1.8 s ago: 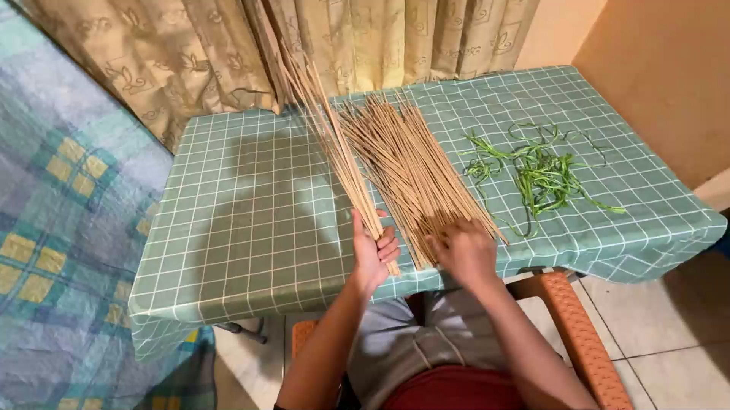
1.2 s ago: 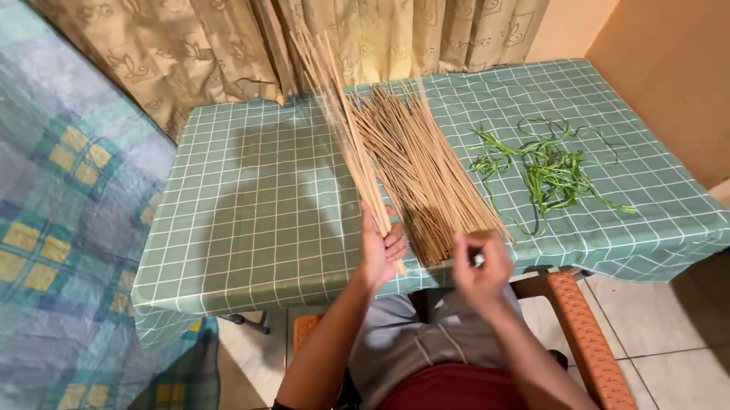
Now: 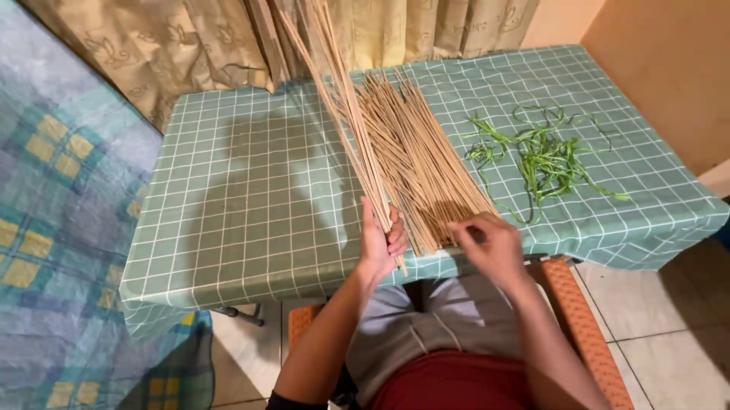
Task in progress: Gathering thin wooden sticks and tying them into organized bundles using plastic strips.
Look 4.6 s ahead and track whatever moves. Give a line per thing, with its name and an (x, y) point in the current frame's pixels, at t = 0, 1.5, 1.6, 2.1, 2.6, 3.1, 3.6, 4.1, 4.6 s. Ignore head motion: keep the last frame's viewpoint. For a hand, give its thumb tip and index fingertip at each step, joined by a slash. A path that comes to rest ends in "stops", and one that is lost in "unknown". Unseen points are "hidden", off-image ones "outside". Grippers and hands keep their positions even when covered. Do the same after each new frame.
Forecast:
bundle of thin wooden sticks: (356, 137) (373, 140) (364, 139) (350, 136) (358, 137) (347, 127) (339, 132) (340, 121) (344, 126)
left hand: (357, 198)/(393, 220) (378, 201)/(405, 228) (367, 199)/(400, 221) (356, 197)/(388, 217) (364, 199)/(397, 217) (392, 201)/(396, 227) (350, 194)/(386, 215) (363, 190)/(384, 211) (364, 192)/(386, 212)
right hand: (450, 230)/(457, 233) (409, 285)/(420, 272) (420, 255)/(431, 254) (444, 228)/(450, 227) (440, 237)/(443, 240) (398, 269)/(404, 265) (395, 266)/(404, 258) (437, 213)/(447, 212) (464, 196)/(465, 204)

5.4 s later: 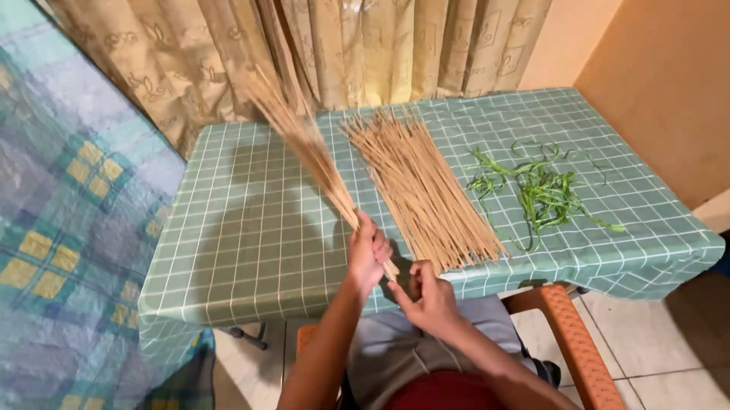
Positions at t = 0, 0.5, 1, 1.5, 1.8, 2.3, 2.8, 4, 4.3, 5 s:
bundle of thin wooden sticks: (322, 173) (349, 155) (370, 166) (371, 170) (365, 157) (365, 175) (354, 173) (369, 144) (337, 139) (368, 157)
left hand: (361, 213)/(371, 240) (390, 216)/(391, 247) (401, 219)/(398, 245) (403, 216)/(398, 243) (401, 206)/(415, 222) (408, 209)/(400, 216) (433, 214)/(433, 236) (417, 207)/(420, 218) (409, 202)/(404, 228) (415, 215)/(421, 245)
right hand: (392, 287)/(410, 279) (402, 289)/(417, 271) (456, 239)/(460, 243) (465, 224)/(467, 223) (421, 266)/(424, 258) (427, 268)/(424, 259) (456, 243)/(446, 248) (431, 253)/(426, 254) (416, 266)/(415, 263) (441, 237)/(430, 235)

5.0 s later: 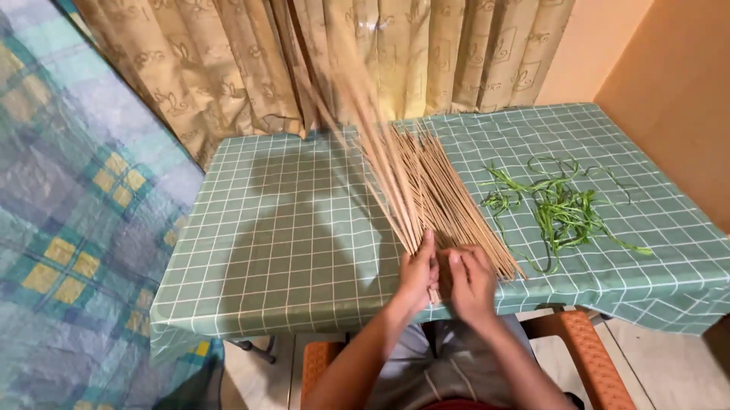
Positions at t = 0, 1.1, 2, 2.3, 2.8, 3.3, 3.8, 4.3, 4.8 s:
bundle of thin wooden sticks: (381, 171) (390, 160) (361, 166) (363, 173) (360, 170) (380, 160) (320, 150) (362, 166) (366, 173)
left hand: (428, 230)/(433, 261) (442, 218)/(440, 220) (425, 227)/(424, 262) (418, 239)/(412, 266) (409, 233)/(409, 255) (436, 209)/(431, 226) (395, 191)/(415, 216) (414, 213)/(424, 237) (427, 226)/(421, 243)
right hand: (455, 254)/(444, 251) (456, 272)/(456, 264) (451, 252)/(439, 246) (492, 228)/(493, 227) (491, 236)/(492, 238) (451, 238)/(448, 234) (439, 256)/(437, 251) (459, 240)/(451, 237) (455, 240)/(458, 224)

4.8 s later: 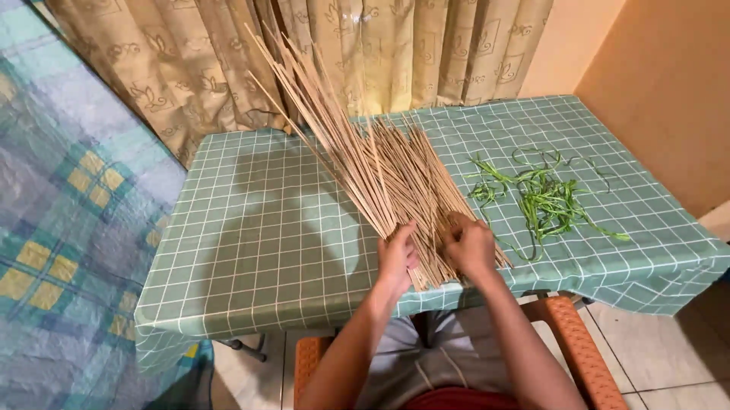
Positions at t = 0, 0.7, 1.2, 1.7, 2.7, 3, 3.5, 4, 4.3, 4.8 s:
bundle of thin wooden sticks: (354, 169) (360, 148) (349, 160) (347, 170) (363, 152) (345, 159) (359, 167) (355, 160) (370, 153) (331, 155)
left hand: (416, 221)/(410, 238) (420, 197)/(424, 221) (400, 207)/(402, 229) (400, 221)/(393, 240) (411, 212)/(409, 235) (400, 200)/(411, 224) (400, 215)/(403, 242) (399, 214)/(397, 236) (421, 201)/(417, 224) (392, 190)/(404, 216)
right hand: (443, 233)/(447, 218) (423, 254)/(426, 245) (438, 230)/(428, 233) (426, 231)/(426, 215) (413, 260)/(414, 259) (440, 257)/(439, 258) (434, 238)/(444, 241) (464, 229)/(466, 231) (437, 249)/(435, 247) (460, 257)/(441, 260)

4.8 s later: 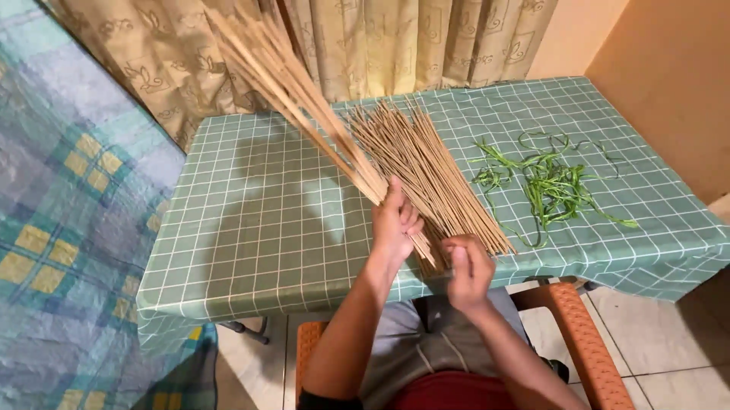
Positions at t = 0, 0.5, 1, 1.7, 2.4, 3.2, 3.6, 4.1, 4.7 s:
bundle of thin wooden sticks: (331, 139) (360, 145) (359, 162) (368, 148) (367, 163) (366, 158) (350, 159) (361, 169) (369, 180)
left hand: (393, 176)/(406, 203) (416, 194)/(414, 230) (400, 209)/(397, 231) (423, 208)/(429, 227) (413, 213)/(411, 241) (408, 211)/(407, 234) (414, 217)/(395, 225) (423, 221)/(411, 231) (418, 224)/(405, 231)
right hand: (462, 245)/(443, 248) (445, 226)/(449, 223) (476, 223)/(476, 225) (413, 263)/(419, 265) (446, 231)/(469, 212) (457, 229)/(453, 228) (409, 267)/(414, 256) (435, 239)/(431, 226) (469, 231)/(471, 226)

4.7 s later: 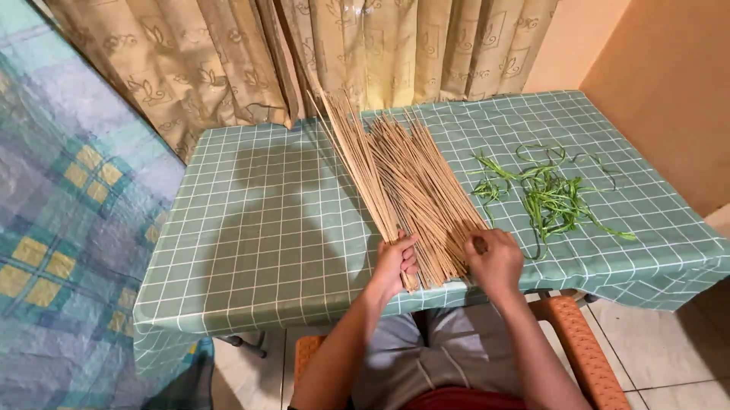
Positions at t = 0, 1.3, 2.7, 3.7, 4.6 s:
bundle of thin wooden sticks: (370, 191) (373, 169) (344, 168) (345, 184) (350, 168)
left hand: (418, 234)/(405, 241) (439, 220)/(435, 237) (402, 226)/(397, 247) (402, 226)/(409, 257) (403, 219)/(410, 251)
right hand: (469, 242)/(471, 237) (458, 251)/(440, 249) (478, 229)/(476, 232) (423, 283)/(438, 289) (453, 249)/(462, 243)

